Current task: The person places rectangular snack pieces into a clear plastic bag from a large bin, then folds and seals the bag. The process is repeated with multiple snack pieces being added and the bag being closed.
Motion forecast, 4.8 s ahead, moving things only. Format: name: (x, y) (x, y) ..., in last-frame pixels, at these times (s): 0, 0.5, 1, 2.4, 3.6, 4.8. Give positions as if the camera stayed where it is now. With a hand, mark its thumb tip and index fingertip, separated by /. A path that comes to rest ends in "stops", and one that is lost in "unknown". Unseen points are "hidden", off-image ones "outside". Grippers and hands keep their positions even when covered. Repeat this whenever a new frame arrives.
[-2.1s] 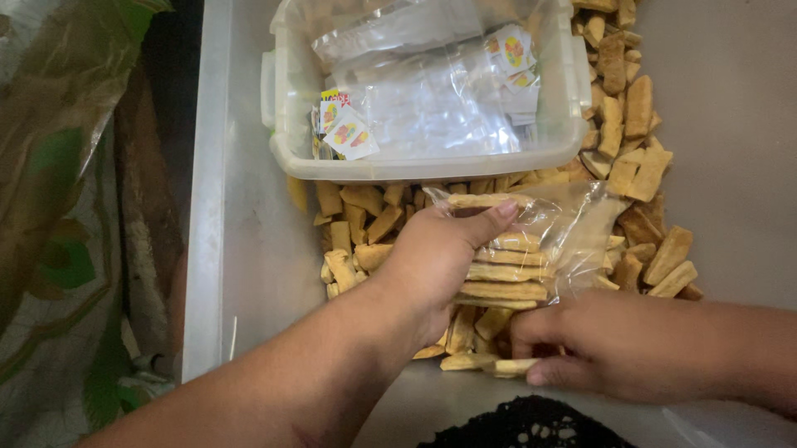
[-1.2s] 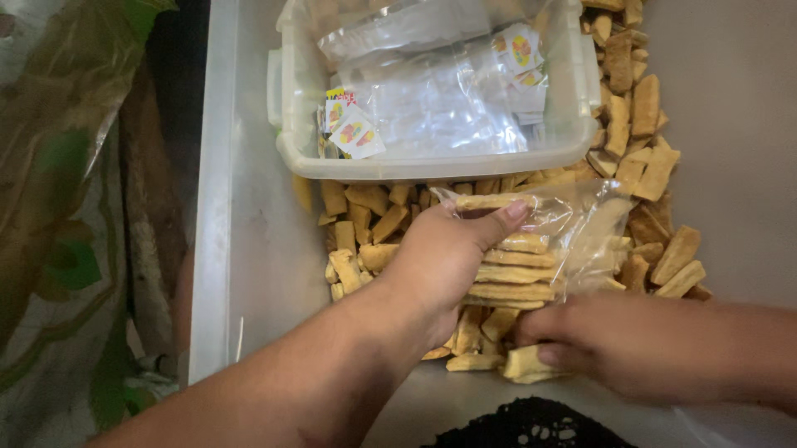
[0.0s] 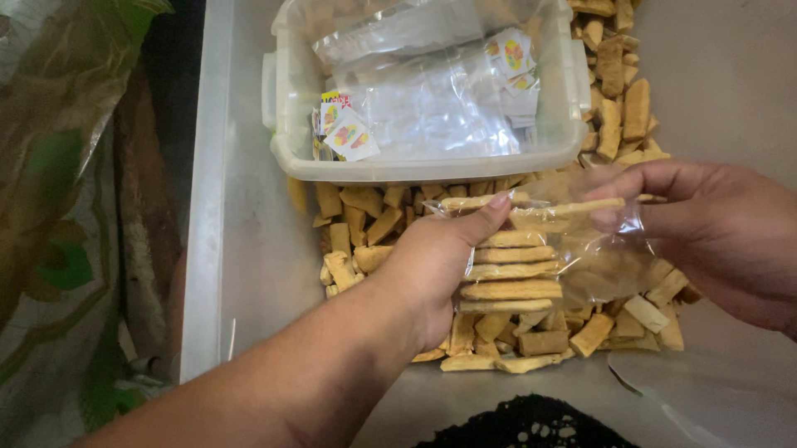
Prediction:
clear plastic bag of snack sticks: (536, 249) (566, 252) (562, 251) (520, 244) stops
pale yellow snack stick: (575, 208) (543, 215) (535, 215) (478, 202) stops
left hand: (502, 196)/(523, 220) (545, 211)/(565, 225) (551, 207)/(570, 217) (507, 202)/(515, 203) (509, 205)/(517, 202) (500, 200)/(515, 216)
right hand: (608, 208)/(598, 211) (597, 232)/(606, 218) (600, 232)/(602, 220) (639, 220)/(633, 209) (646, 345)/(577, 335) (632, 221)/(620, 210)

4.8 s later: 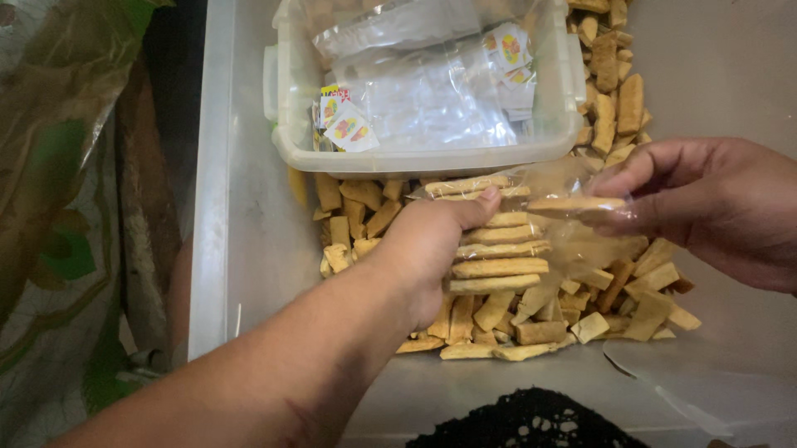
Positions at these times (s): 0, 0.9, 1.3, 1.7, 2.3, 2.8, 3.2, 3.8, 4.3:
clear plastic bag of snack sticks: (521, 231) (537, 239) (532, 243) (530, 247) (555, 292) (550, 280) (543, 268) (539, 280) (582, 266)
pale yellow snack stick: (481, 194) (496, 201) (503, 205) (499, 207) hidden hidden hidden hidden hidden
golden snack stick: (575, 204) (572, 217) (559, 223) (559, 232) (572, 280) hidden hidden hidden hidden
left hand: (496, 190)/(511, 207) (524, 201)/(534, 208) (537, 209)/(538, 212) (532, 212)/(536, 201) (566, 272)/(574, 270) (558, 242)/(569, 256) (490, 170)/(521, 200) (489, 185)/(517, 228) (546, 221)/(536, 240)
right hand: (625, 212)/(613, 201) (629, 221)/(619, 212) (612, 234)/(607, 223) (613, 243)/(588, 179) (601, 324)/(525, 205) (577, 285)/(530, 206) (580, 257)/(547, 193) (565, 272)/(517, 198) (610, 213)/(606, 211)

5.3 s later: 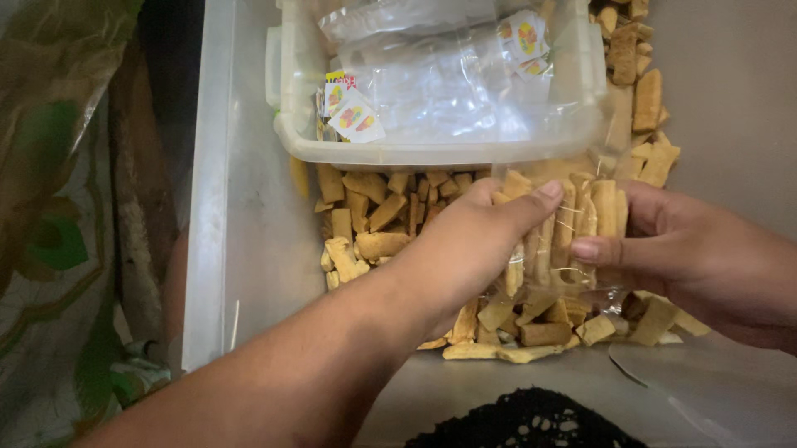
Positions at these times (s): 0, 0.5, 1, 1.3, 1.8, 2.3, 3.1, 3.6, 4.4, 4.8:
clear plastic bag of snack sticks: (563, 230) (561, 234) (559, 229) (558, 233) (566, 230) (557, 276) (549, 280) (554, 258) (565, 300) (562, 328)
left hand: (557, 199)/(549, 200) (565, 248)/(560, 226) (572, 276)/(571, 253) (574, 309)/(580, 269) (570, 285)/(567, 258) (556, 267)/(542, 263) (552, 293)/(556, 265) (559, 249)/(563, 253) (596, 273)/(589, 256) (611, 296)/(606, 280)
right hand: (577, 242)/(569, 227) (578, 245)/(571, 228) (585, 233)/(563, 207) (582, 233)/(561, 212) (585, 227)/(565, 203) (560, 294)/(544, 242) (550, 310)/(550, 247) (560, 268)/(567, 229) (559, 296)/(556, 288) (563, 293)/(564, 293)

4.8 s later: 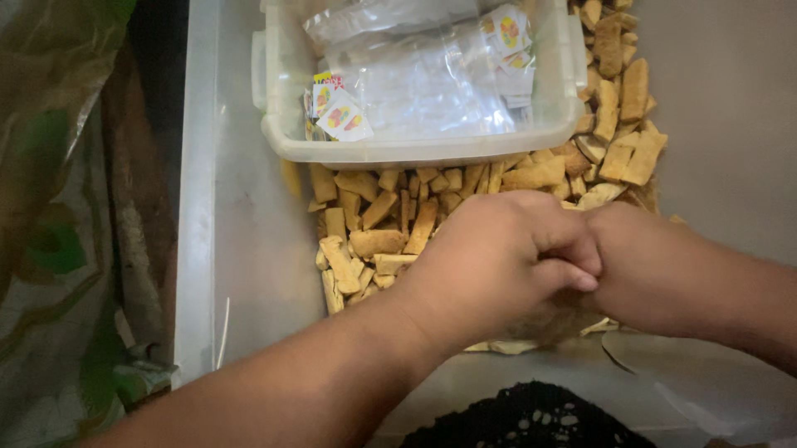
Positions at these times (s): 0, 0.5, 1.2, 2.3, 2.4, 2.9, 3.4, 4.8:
clear plastic bag of snack sticks: (548, 317) (570, 223) (546, 252) (540, 242) (542, 245) (539, 250) (542, 234) (532, 232)
left hand: (590, 284)/(584, 268) (535, 238)/(508, 221) (507, 178)/(525, 203) (527, 195)/(537, 191) (530, 202)/(539, 194) (527, 199)/(548, 209) (516, 180)/(539, 192) (527, 200)/(523, 172)
right hand: (550, 284)/(552, 285) (609, 175)/(603, 204) (566, 221)/(565, 223) (586, 208)/(574, 191) (585, 207)/(573, 190) (580, 219)/(568, 194) (586, 196)/(570, 199) (579, 200)/(557, 205)

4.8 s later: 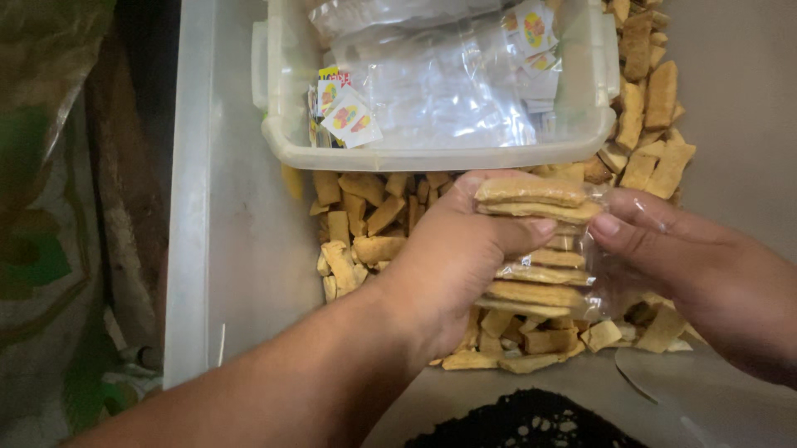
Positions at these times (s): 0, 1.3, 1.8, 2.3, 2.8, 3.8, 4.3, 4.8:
clear plastic bag of snack sticks: (554, 246) (556, 233) (572, 226) (568, 238) (570, 239) (576, 223) (568, 219) (580, 222)
left hand: (557, 218)/(551, 184) (515, 176)/(537, 197) (520, 175)/(539, 194) (533, 199)/(531, 192) (527, 197)/(540, 202) (543, 241)/(539, 204) (508, 258)/(513, 190) (534, 202)/(553, 217)
right hand: (607, 213)/(579, 214) (651, 205)/(625, 209) (674, 190)/(642, 187) (615, 216)/(606, 208) (612, 202)/(593, 207) (606, 254)/(610, 248) (608, 229)/(605, 244) (648, 211)/(637, 223)

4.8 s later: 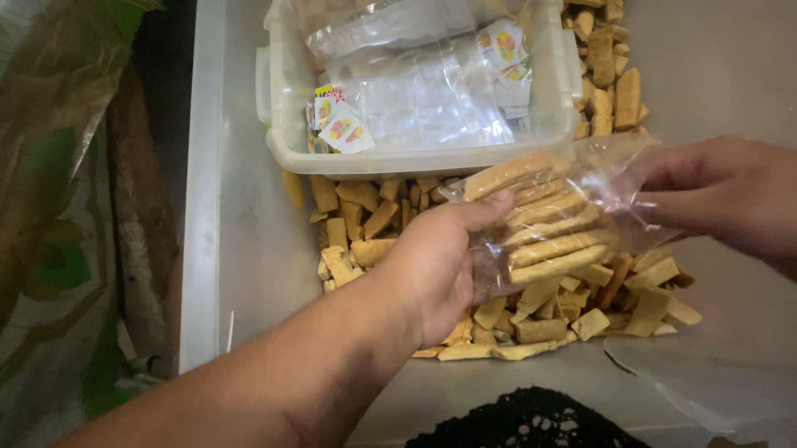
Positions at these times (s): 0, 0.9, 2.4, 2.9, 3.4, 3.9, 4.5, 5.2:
clear plastic bag of snack sticks: (554, 214) (534, 228) (555, 227) (548, 221) (559, 221) (567, 265) (553, 213) (565, 205)
flat tan snack piece: hidden hidden (616, 132) (574, 142) (574, 142) (574, 142) (574, 142) hidden
left hand: (508, 195)/(528, 209) (491, 210)/(511, 208) (503, 202)/(520, 210) (492, 167)/(527, 183) (503, 180)/(530, 187) (520, 197)/(535, 213) (533, 218)/(522, 178) (516, 171)/(529, 177)
right hand: (615, 202)/(609, 214) (677, 175)/(662, 175) (695, 120)/(715, 77) (613, 188)/(586, 183) (603, 182)/(574, 169) (605, 212)/(583, 217) (599, 223)/(596, 221) (598, 218)/(589, 191)

